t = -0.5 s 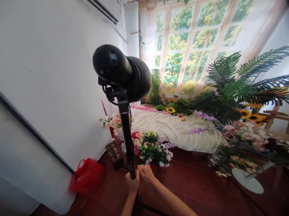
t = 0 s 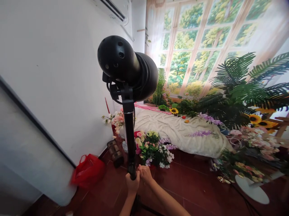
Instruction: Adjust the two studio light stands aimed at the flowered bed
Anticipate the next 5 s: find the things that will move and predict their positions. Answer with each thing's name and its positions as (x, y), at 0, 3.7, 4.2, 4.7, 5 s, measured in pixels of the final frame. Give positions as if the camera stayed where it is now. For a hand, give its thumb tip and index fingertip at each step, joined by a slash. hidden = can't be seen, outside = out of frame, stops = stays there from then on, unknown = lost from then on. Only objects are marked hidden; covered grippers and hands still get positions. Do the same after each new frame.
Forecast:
left hand: (139, 171)/(138, 177) outside unknown

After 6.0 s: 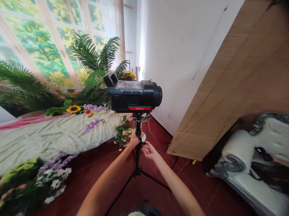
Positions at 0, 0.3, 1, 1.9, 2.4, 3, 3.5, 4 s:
black ZHEYU studio light on stand: (135, 97) (136, 97) (135, 94) (135, 95) (136, 76) (136, 40) (134, 43) (134, 43)
right hand: (143, 142)/(147, 146) (145, 146)/(147, 146) (147, 149)/(146, 147) (136, 134)/(138, 129) (134, 124)/(137, 121) (135, 111)/(138, 110) (138, 122)/(139, 113) (146, 141)/(144, 148)

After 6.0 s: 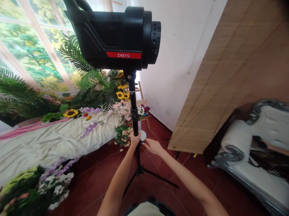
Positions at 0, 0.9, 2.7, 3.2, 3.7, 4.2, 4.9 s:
black ZHEYU studio light on stand: (119, 40) (119, 41) (113, 55) hidden hidden hidden hidden
right hand: (143, 144)/(145, 144) (143, 140)/(143, 146) (117, 204)/outside outside unknown

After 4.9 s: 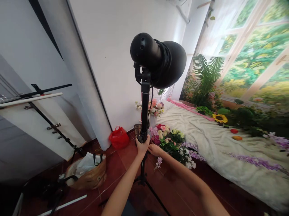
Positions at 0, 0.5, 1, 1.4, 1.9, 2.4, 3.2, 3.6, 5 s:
black dome lamp on stand: (157, 62) (158, 59) (157, 58) (156, 59) (156, 59) (157, 61) (152, 95) (153, 98) (153, 99)
left hand: (149, 135)/(146, 136) (148, 135)/(147, 136) (149, 135)/(146, 136) (150, 135)/(146, 134) (149, 135)/(146, 135) (148, 135)/(147, 136) (148, 146)/(147, 148) (149, 147)/(148, 148) (148, 148)/(147, 148)
right hand: (146, 148)/(147, 151) (147, 152)/(146, 148) (148, 153)/(146, 152) (148, 149)/(144, 144) (149, 154)/(147, 149) (150, 151)/(149, 150) (160, 190)/(158, 174) (158, 176)/(157, 166) (150, 149)/(149, 147)

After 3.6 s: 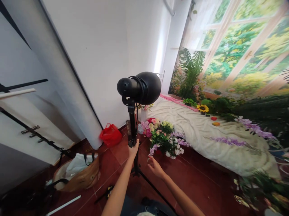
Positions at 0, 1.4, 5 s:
right hand: (149, 164)/(148, 156) (140, 141)/(139, 139) unknown

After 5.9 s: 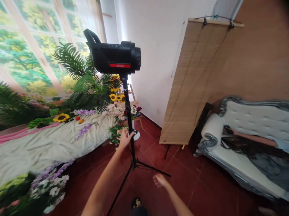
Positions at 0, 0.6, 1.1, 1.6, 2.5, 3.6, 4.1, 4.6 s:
black ZHEYU studio light on stand: (117, 58) (116, 59) (116, 58) (116, 61) (122, 90) stops
left hand: (134, 140)/(130, 137) (132, 105)/(129, 103) (134, 104)/(131, 105) (133, 106)/(131, 106) (134, 121)/(132, 121) (133, 122)/(132, 121) unknown
right hand: (150, 167)/(149, 170) (135, 128)/(137, 132) (135, 128)/(138, 133) (135, 132)/(138, 130) (135, 130)/(136, 128) (136, 133)/(135, 128) (136, 132)/(136, 129) (135, 130)/(136, 128)

